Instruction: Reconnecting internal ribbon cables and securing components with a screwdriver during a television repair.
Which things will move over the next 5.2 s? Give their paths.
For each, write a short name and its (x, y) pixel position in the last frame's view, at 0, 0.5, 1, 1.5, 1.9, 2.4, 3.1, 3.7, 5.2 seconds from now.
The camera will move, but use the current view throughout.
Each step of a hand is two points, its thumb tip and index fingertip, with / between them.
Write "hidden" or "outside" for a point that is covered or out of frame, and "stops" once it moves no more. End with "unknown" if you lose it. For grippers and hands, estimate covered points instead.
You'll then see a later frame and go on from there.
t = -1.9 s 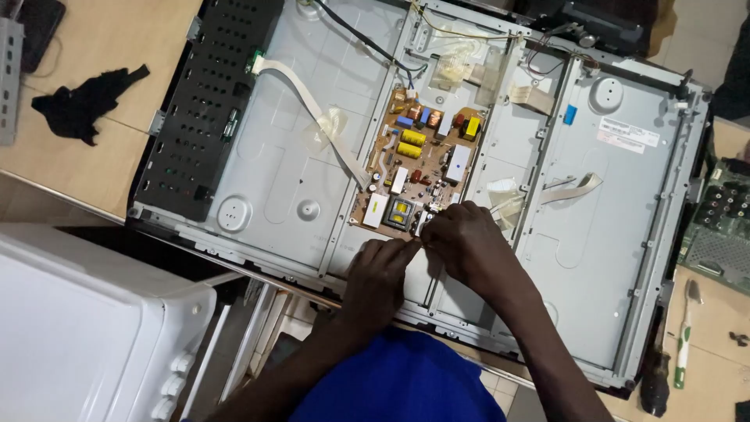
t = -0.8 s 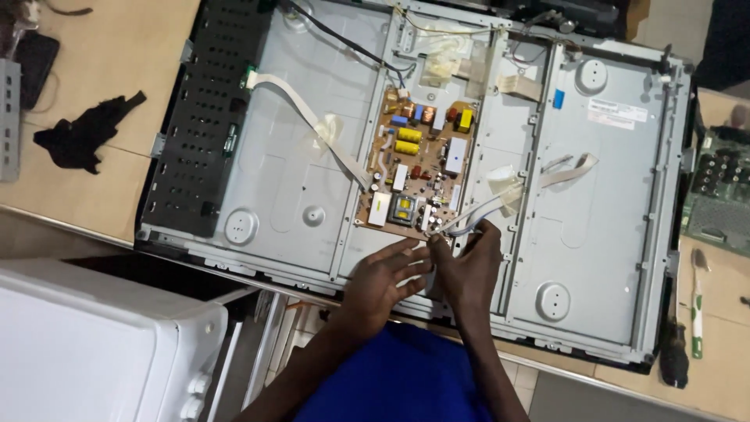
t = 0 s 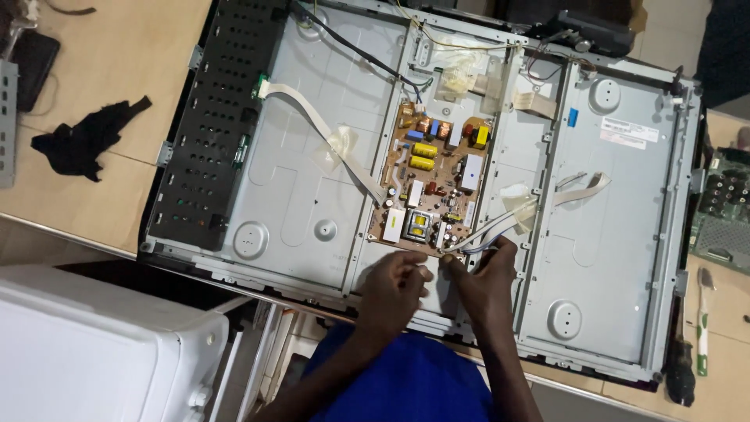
left hand: (424, 268)/(424, 258) (422, 272)/(438, 244) (421, 272)/(436, 249) (418, 273)/(432, 249) (421, 275)/(433, 250) (423, 288)/(432, 271) (376, 200)/(382, 172) (375, 200)/(378, 181) (359, 209)/(377, 187)

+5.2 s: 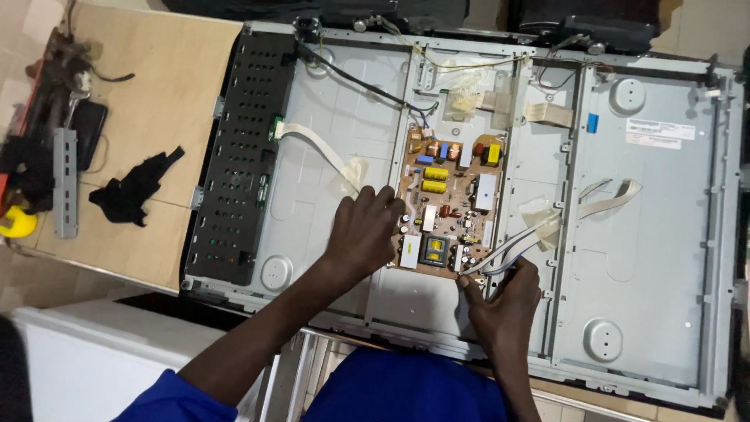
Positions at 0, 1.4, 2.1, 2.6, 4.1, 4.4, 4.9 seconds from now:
brown power supply circuit board: (448, 203) (459, 207) (456, 208) (453, 207) (466, 216) (467, 217) (452, 210)
left hand: (380, 237)/(396, 214) (406, 278)/(396, 246) (407, 273)/(401, 258) (402, 273)/(396, 256) (415, 279)/(410, 268) (412, 279)/(410, 267) (400, 270)/(395, 262)
right hand: (463, 280)/(510, 266) outside outside outside outside outside outside

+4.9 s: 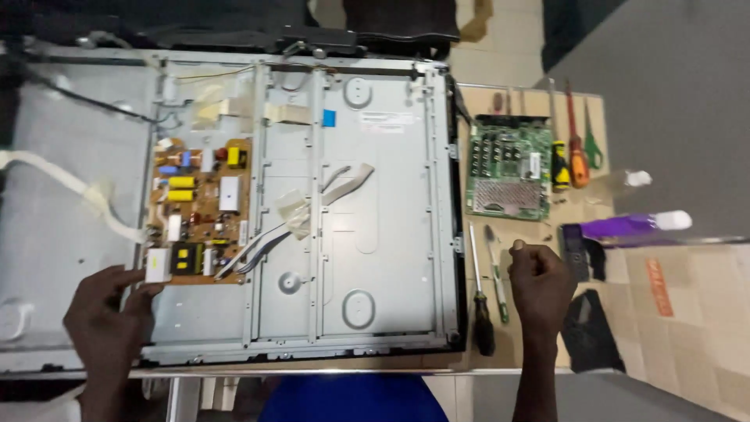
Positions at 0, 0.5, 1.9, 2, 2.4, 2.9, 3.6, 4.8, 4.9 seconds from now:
bunch of small silver screws: hidden (558, 280) (563, 282) (565, 282) (589, 286) (556, 284) (392, 313) (124, 296) (111, 300)
left hand: (150, 281)/(139, 274) (145, 269)/(148, 263) (157, 338)/(165, 336) (168, 332)/(173, 338) (168, 345)/(176, 334) (244, 327)/(242, 313) (395, 320)/(389, 307) (133, 309)/(136, 310) (119, 311)/(129, 308)
right hand: (518, 243)/(510, 263) (560, 327)/(557, 322) (559, 290)/(557, 281) (563, 292)/(558, 287) (582, 299)/(588, 295) (559, 285)/(550, 279) (397, 309)/(396, 304) (139, 310)/(146, 300) (125, 312)/(128, 303)

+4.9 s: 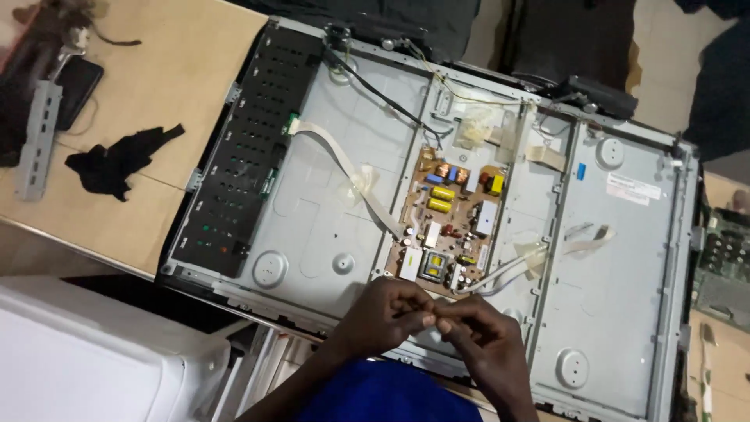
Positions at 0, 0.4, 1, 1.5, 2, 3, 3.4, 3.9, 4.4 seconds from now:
bunch of small silver screws: (435, 308) (409, 319) (366, 296) (360, 288) stops
small silver screw: hidden hidden (430, 317) (409, 290) hidden hidden hidden hidden hidden
left hand: (434, 319)/(435, 318) (409, 325)/(411, 327) (365, 302)/(364, 301) (361, 293)/(360, 292) (354, 285)/(357, 281) stops
right hand: (440, 322)/(435, 313) (413, 329)/(415, 324) (435, 315)/(432, 316) (411, 300)/(410, 281) (390, 272)/(380, 250) (394, 276)/(375, 254) (393, 274)/(381, 248) (390, 272)/(380, 249) (387, 268)/(383, 256)

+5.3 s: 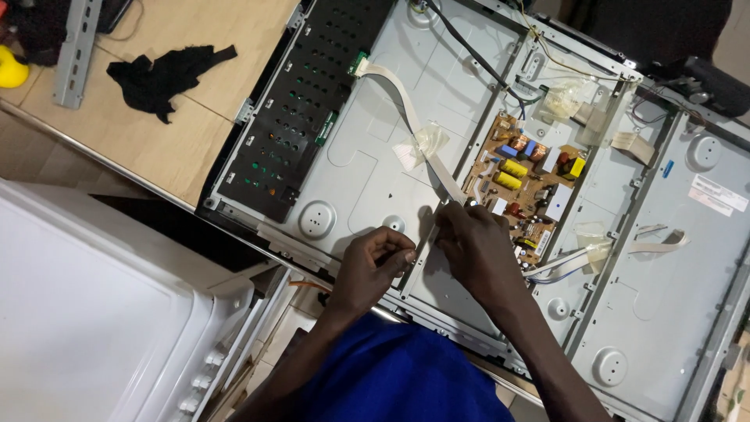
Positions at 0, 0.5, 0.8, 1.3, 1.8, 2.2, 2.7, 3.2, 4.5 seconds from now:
bunch of small silver screws: (414, 251) (415, 252) (398, 228) (399, 197) stops
small silver screw: hidden hidden hidden hidden (475, 271) (439, 248) (439, 244) (432, 245) (443, 243)
left hand: (411, 251)/(413, 245) (412, 254)/(414, 248) (394, 230)/(399, 225) (394, 204)/(402, 195) (371, 191)/(379, 180) (389, 229)/(393, 220) (397, 236)/(402, 228) (427, 254)/(436, 237) (439, 242)/(431, 233)
right hand: (445, 243)/(441, 224) (447, 242)/(442, 231) (445, 243)/(443, 232) (493, 256)/(496, 250) (479, 281)/(483, 275) (437, 281)/(441, 251) (443, 276)/(440, 245) (441, 277)/(441, 246) (484, 271)/(482, 258)

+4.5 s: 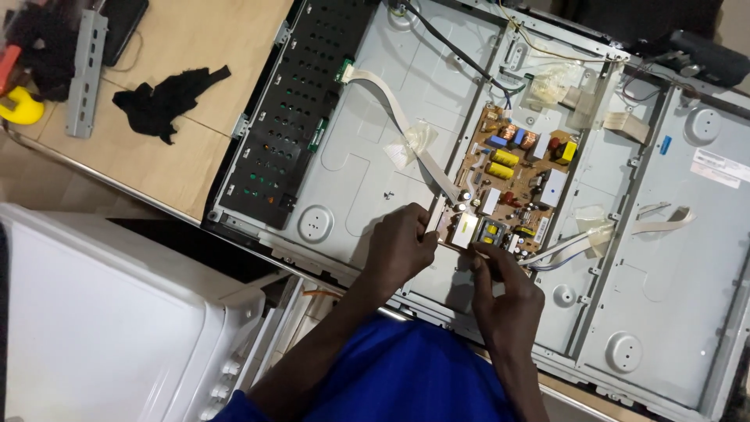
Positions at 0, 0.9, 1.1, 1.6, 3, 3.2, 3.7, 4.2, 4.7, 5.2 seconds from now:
black-handled screwdriver: hidden hidden (748, 409) (748, 409) (694, 305) (567, 250) (511, 225) (504, 223) (499, 220) (494, 222)
left hand: (435, 236)/(428, 228) (439, 235)/(427, 230) (438, 235)/(426, 228) (439, 236)/(428, 233) (449, 249)/(435, 220) (442, 246)/(431, 223) (438, 247)/(437, 216) (442, 244)/(442, 219) (443, 243)/(440, 226) (439, 245)/(440, 227)
right hand: (480, 260)/(476, 248) (483, 263)/(473, 253) (515, 263)/(512, 253) outside outside/(715, 280) (578, 247)/(639, 202) (522, 222)/(561, 187) (517, 221)/(553, 186) (513, 218)/(549, 183) (509, 226)/(546, 186)

